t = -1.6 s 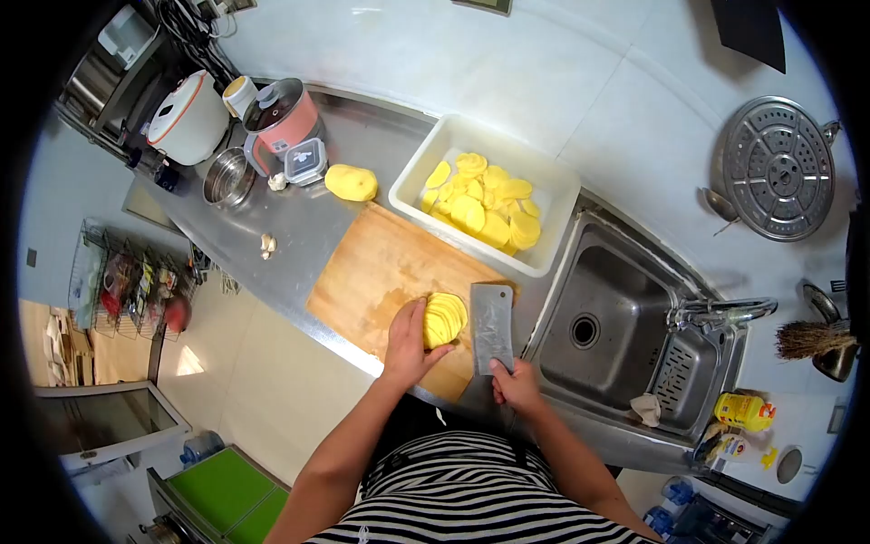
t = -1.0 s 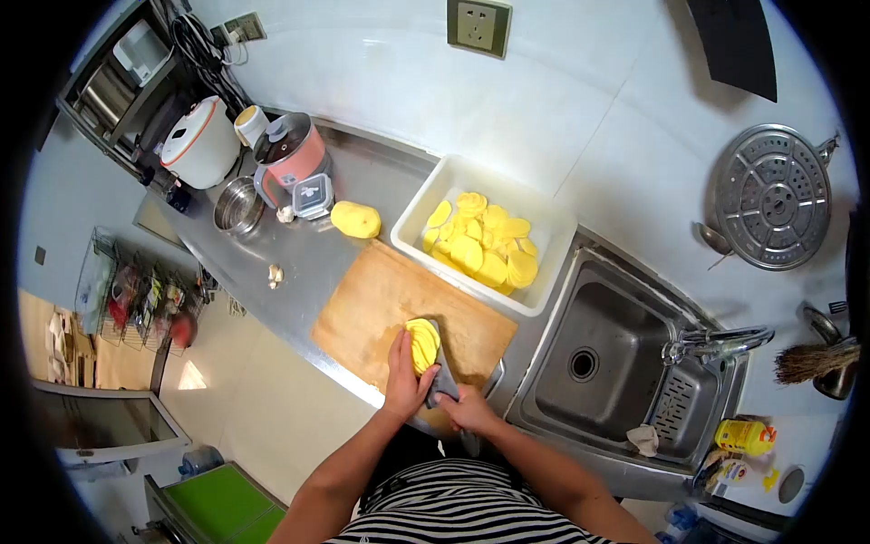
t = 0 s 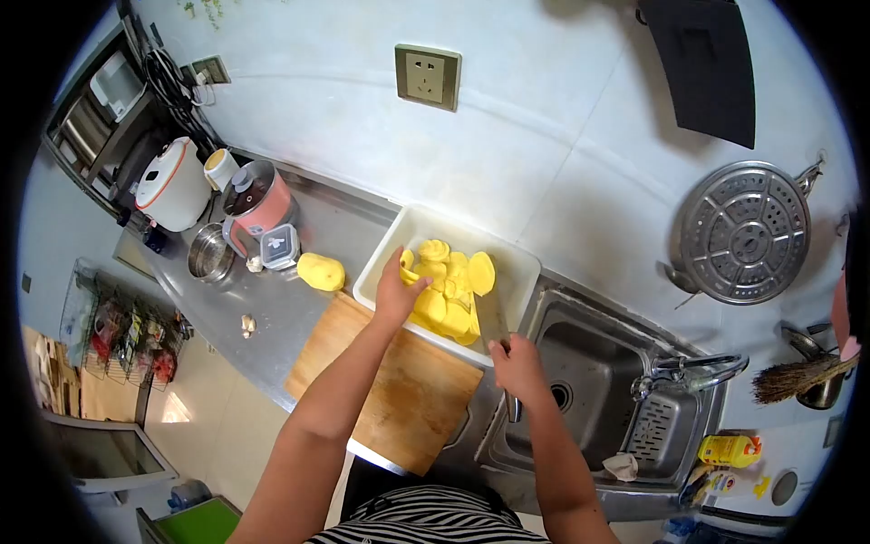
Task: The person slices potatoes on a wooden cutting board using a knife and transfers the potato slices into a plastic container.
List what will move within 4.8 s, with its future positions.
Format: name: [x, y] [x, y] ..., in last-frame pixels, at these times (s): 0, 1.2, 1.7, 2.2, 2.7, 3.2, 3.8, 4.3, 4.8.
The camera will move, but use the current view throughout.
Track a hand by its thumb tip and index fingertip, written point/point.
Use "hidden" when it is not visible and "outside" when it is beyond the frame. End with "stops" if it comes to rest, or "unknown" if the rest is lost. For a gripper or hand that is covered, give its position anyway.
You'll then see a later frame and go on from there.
steel cleaver: [493, 324] [440, 378] [424, 406] [419, 410] [425, 413] [420, 415] [415, 412] [394, 404] [385, 402]
peeled potato: [321, 272] [321, 272] [324, 269] [314, 340] [377, 416] [370, 409] [365, 405] stops
left hand: [426, 279]/[400, 249] [328, 330]/[321, 304] [323, 273]/[330, 253] [324, 362]/[302, 325] [383, 431]/[367, 395] [367, 416]/[359, 389] [375, 416]/[354, 384] [376, 418]/[372, 395] [378, 410]/[377, 399]
right hand: [491, 343]/[499, 353] [457, 425]/[467, 428] [443, 452]/[446, 442] [438, 454]/[446, 452] [441, 453]/[448, 451] [438, 454]/[444, 448] [439, 447]/[443, 441] [417, 429]/[418, 418] [424, 436]/[426, 424]

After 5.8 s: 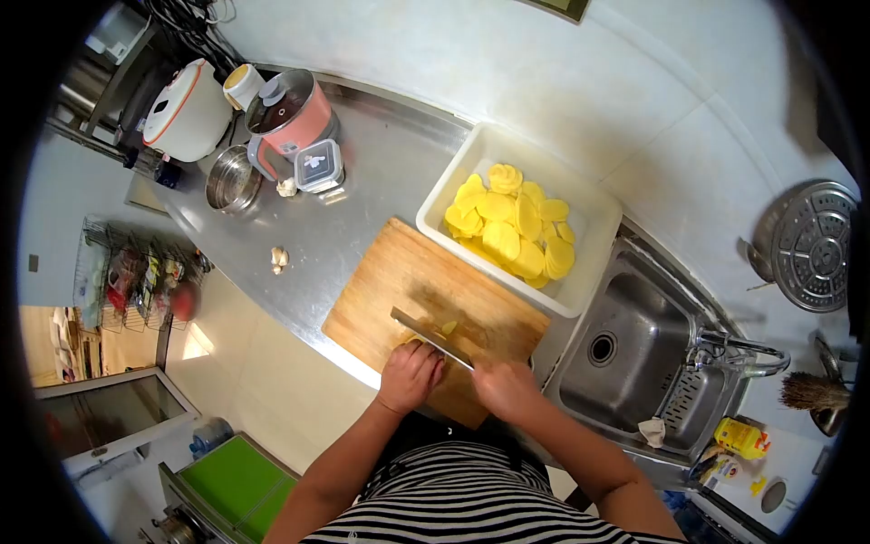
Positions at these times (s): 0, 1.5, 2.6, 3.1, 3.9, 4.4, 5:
steel cleaver: [432, 337] [441, 339] [426, 328] [445, 356] [421, 325] [450, 362] [432, 341]
right hand: [483, 378]/[486, 375] [485, 375]/[488, 373] [463, 363]/[470, 365] [491, 394]/[500, 398] [462, 365]/[462, 364] [491, 402]/[500, 404] [471, 386]/[481, 392]

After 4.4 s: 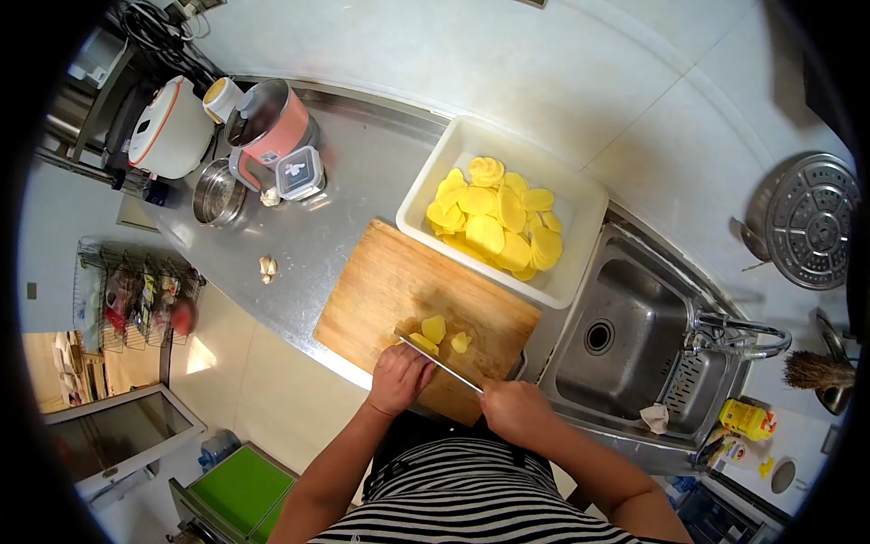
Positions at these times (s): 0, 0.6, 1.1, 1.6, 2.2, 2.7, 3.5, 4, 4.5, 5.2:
steel cleaver: [439, 360] [420, 341] [412, 345] [432, 367] [436, 370] [411, 341] [415, 352] [440, 380] [426, 367] [423, 352]
left hand: [430, 366]/[428, 355] [433, 364]/[431, 357] [433, 379]/[432, 370] stops
right hand: [483, 399]/[493, 400] [462, 384]/[473, 389] [456, 387]/[461, 387] [478, 408]/[482, 407] [476, 409]/[483, 410] [448, 379]/[455, 381] [454, 392]/[463, 393] [479, 414]/[491, 416] [468, 407]/[474, 407] [460, 386]/[469, 387]

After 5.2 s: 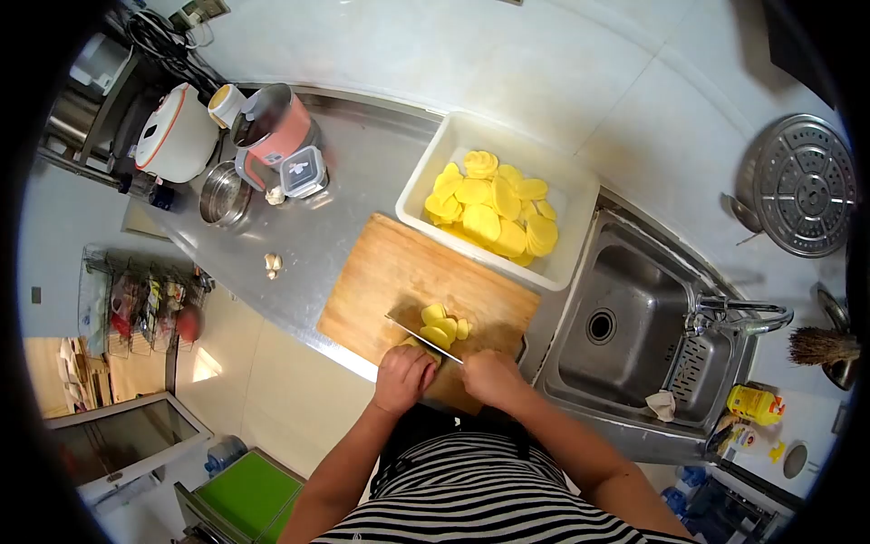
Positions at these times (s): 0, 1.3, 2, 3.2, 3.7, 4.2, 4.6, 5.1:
steel cleaver: [424, 339] [484, 323] [518, 270] [511, 302] [443, 361] [434, 364] stops
peeled potato: [415, 348] [427, 377] [427, 377] [423, 369] [415, 360] [419, 356] stops
small pile of potato slices: [442, 326] [452, 317] [490, 235] [486, 218] hidden hidden hidden hidden
left hand: [434, 366]/[430, 359] [448, 344]/[428, 292] [499, 258]/[476, 217] [413, 358]/[414, 346] [427, 377]/[421, 364] [428, 376]/[425, 360] [424, 371]/[420, 355] [422, 370]/[421, 356]
right hand: [462, 372]/[471, 373] [489, 364]/[496, 378] [521, 328]/[525, 337] [539, 357]/[538, 344] [479, 396]/[478, 386] [481, 402]/[478, 383] [477, 401]/[473, 381] [479, 402]/[480, 393]

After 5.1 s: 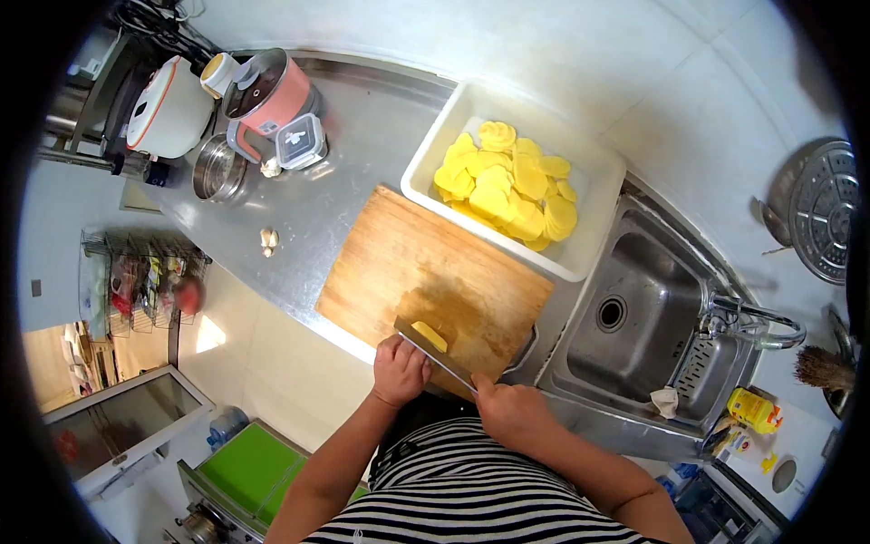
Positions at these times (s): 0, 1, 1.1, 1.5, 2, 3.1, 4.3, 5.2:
steel cleaver: [435, 354] [432, 341] [425, 335] [426, 332] [442, 361] [427, 337] [444, 365] [426, 343]
right hand: [485, 399]/[486, 389] [474, 385]/[477, 383] [472, 382]/[474, 380] [465, 370]/[466, 365] [482, 403]/[486, 395] [470, 383]/[474, 382] [490, 408]/[495, 403] [473, 387]/[475, 386]

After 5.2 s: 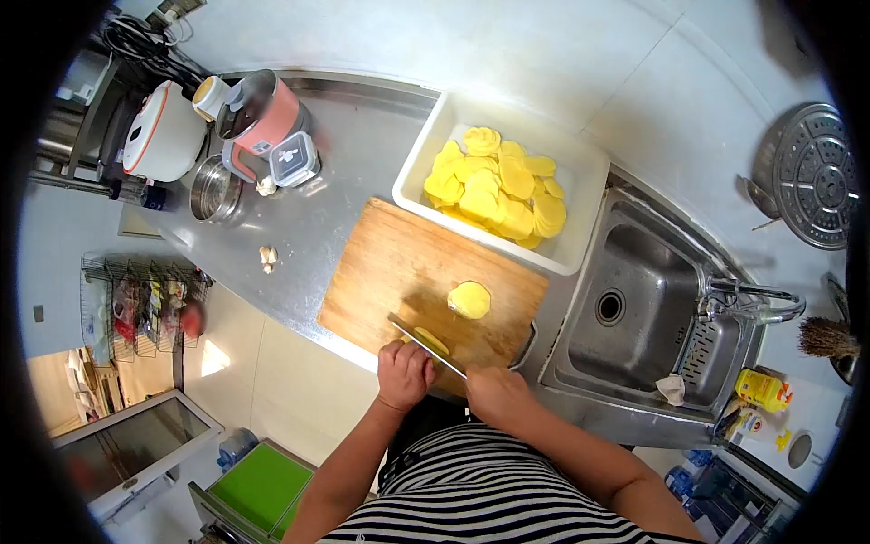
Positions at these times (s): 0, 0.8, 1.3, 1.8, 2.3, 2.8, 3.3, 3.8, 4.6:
steel cleaver: [427, 345] [436, 326] [444, 366] [432, 354] [420, 335] [429, 317] [446, 368] [435, 356] [420, 328]
right hand: [476, 386]/[478, 385] [476, 367]/[479, 366] [486, 405]/[490, 396] [483, 397]/[485, 397] [466, 378]/[465, 375] [471, 358]/[475, 354] [489, 406]/[496, 401] [477, 396]/[483, 393] [456, 372]/[462, 371]

